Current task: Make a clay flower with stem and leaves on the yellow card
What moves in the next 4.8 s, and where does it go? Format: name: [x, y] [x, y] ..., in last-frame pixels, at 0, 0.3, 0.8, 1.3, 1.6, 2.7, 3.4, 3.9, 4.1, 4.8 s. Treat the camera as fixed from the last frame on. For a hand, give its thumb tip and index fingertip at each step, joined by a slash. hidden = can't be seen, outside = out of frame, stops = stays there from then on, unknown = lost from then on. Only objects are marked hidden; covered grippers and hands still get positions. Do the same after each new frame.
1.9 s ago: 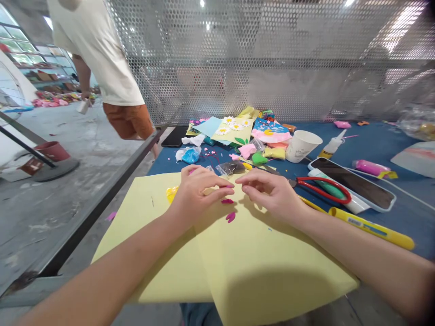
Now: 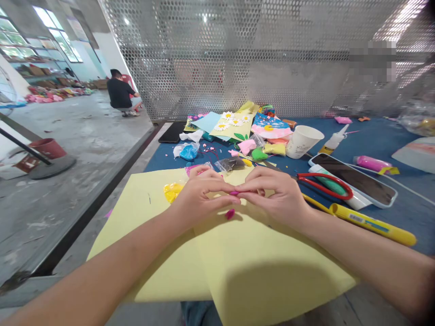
left hand: [241, 198]/[237, 197] [235, 188]/[237, 190] [234, 188]/[236, 189] [235, 190]/[236, 192] [236, 190]/[235, 191] [238, 192]/[242, 197] [238, 193]/[244, 197] [237, 192]/[242, 192] [238, 194]/[242, 191] [239, 196]/[239, 191]
right hand: [241, 191]/[233, 193] [239, 192]/[232, 187] [241, 189]/[235, 190] [241, 189]/[238, 193] [242, 190]/[235, 186] [243, 190]/[235, 194] [243, 192]/[232, 192] [244, 191]/[234, 183] [246, 188]/[237, 190] [243, 191]/[236, 192]

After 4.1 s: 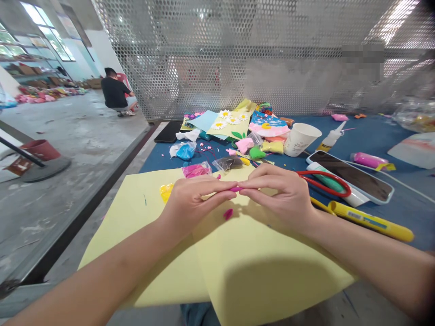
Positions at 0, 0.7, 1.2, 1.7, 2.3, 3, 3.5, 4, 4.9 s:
magenta clay petal: [237, 189] [239, 190] [240, 192] [236, 190] [234, 188] [235, 217] stops
left hand: [236, 194]/[240, 191] [236, 196]/[237, 191] [235, 195]/[236, 195] [236, 199]/[236, 190] [237, 200]/[237, 181] [219, 178]/[228, 171] [223, 181]/[231, 174] [231, 211]/[233, 219] [216, 197]/[228, 208]
right hand: [244, 188]/[235, 190] [241, 191]/[234, 192] [240, 195]/[233, 189] [242, 188]/[236, 192] [245, 188]/[240, 191] [238, 213]/[235, 218] [236, 212]/[234, 214] [236, 211]/[237, 214] [237, 204]/[230, 205]

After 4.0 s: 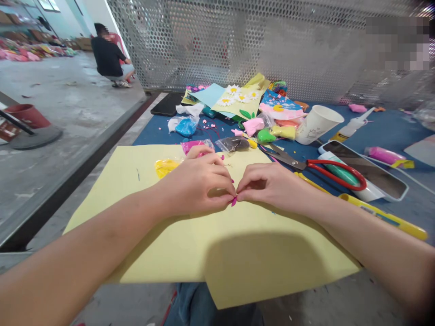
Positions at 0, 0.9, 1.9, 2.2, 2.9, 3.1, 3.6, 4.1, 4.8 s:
magenta clay flower: [233, 200] [230, 198] [234, 173] [239, 167] [239, 165] [236, 189] [233, 202] stops
magenta clay petal: [232, 181] [232, 181] [232, 181] [232, 181] [232, 181] [232, 181] [234, 181] [233, 175] [230, 168]
left hand: [232, 195]/[234, 203] [217, 178]/[228, 191] [237, 180]/[239, 161] [238, 181]/[234, 157] [233, 171]/[228, 169] [219, 156]/[225, 161] [235, 183]/[227, 184] [227, 171]/[223, 174] [231, 169]/[230, 173]
right hand: [237, 195]/[238, 198] [239, 188]/[231, 189] [238, 175]/[235, 183] [241, 168]/[240, 177] [243, 165]/[242, 177] [239, 186]/[235, 196] [236, 185]/[233, 183] [264, 142]/[267, 152] [248, 168]/[232, 164]

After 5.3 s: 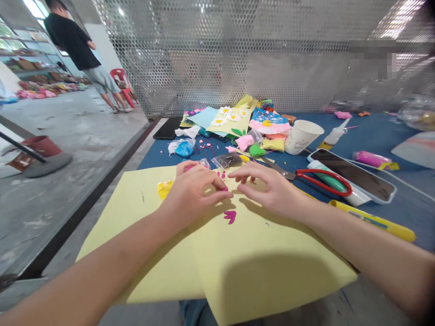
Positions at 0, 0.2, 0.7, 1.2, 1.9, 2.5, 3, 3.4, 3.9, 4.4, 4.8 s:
magenta clay petal: [224, 189] [226, 185] [227, 187] [234, 191] [239, 189] [241, 193] [240, 187] [238, 192] [235, 188] stops
left hand: [232, 190]/[223, 193] [229, 185]/[228, 189] [230, 188]/[229, 189] [235, 193]/[236, 200] [237, 192]/[242, 199] [240, 196]/[242, 209] [237, 192]/[233, 187] [236, 192]/[236, 191] [231, 190]/[233, 191] [235, 192]/[233, 189] [238, 196]/[238, 187]
right hand: [240, 186]/[227, 180] [241, 184]/[228, 177] [242, 186]/[229, 182] [235, 198]/[227, 191] [240, 190]/[233, 192] [238, 194]/[229, 195] [240, 188]/[234, 189] [238, 196]/[232, 196] [238, 191]/[231, 188] [240, 189]/[235, 191] [241, 187]/[236, 191]

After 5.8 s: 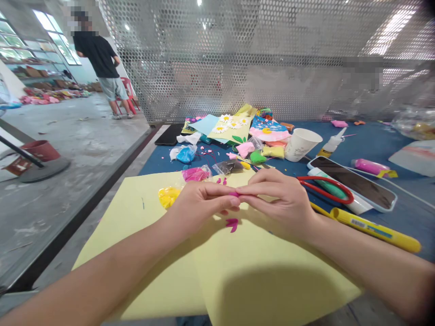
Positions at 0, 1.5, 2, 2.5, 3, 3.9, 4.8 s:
magenta clay petal: [235, 194] [239, 196] [237, 194] [237, 197] [236, 197] [237, 222] [232, 223]
left hand: [241, 203]/[245, 200] [236, 199]/[239, 200] [233, 197]/[238, 195] [237, 202]/[237, 195] [239, 202]/[237, 195] [233, 219]/[236, 222] [226, 218]/[230, 216]
right hand: [242, 194]/[234, 195] [241, 198]/[233, 195] [243, 194]/[235, 197] [244, 195]/[238, 199] [245, 194]/[240, 198] [243, 226]/[240, 229] [244, 211]/[235, 214]

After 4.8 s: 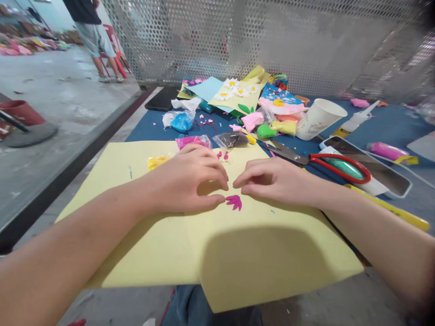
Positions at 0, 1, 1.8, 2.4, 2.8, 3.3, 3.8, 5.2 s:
small magenta clay bits: [223, 156] [223, 156] [222, 157] [227, 164] [230, 169] hidden hidden [234, 175]
left hand: [223, 194]/[228, 193] [213, 157]/[217, 157] [227, 159]/[227, 155] [226, 162]/[223, 174] [240, 170]/[233, 173] [229, 165]/[236, 170] [229, 165]/[232, 167] [231, 175]/[233, 180]
right hand: [244, 188]/[234, 190] [250, 164]/[242, 165] [239, 169]/[224, 159] [253, 156]/[254, 159] [246, 167]/[232, 162] [247, 166]/[233, 163] [250, 167]/[233, 164] [238, 177]/[228, 175]

